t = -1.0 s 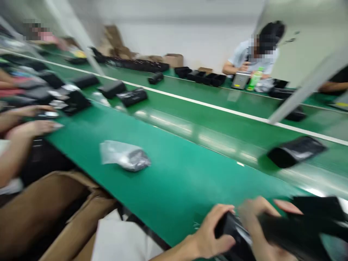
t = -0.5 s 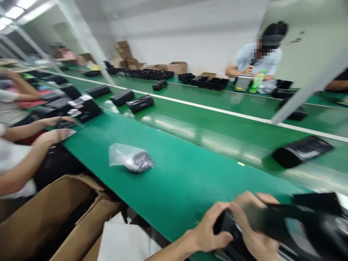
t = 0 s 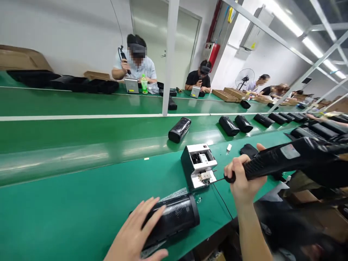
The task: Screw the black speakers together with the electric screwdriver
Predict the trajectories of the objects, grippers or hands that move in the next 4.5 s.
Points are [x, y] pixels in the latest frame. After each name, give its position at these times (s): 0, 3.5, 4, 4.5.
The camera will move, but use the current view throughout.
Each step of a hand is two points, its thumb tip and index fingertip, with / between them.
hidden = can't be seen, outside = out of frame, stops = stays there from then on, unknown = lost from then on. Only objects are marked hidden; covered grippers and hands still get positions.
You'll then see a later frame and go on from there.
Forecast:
black electric screwdriver: [280, 158] hidden hidden [276, 184]
black speaker: [166, 220] [164, 211] [166, 215] [161, 213]
left hand: [159, 241]/[163, 207] [177, 229]/[179, 196] [173, 235]/[181, 199] [172, 223]/[177, 198]

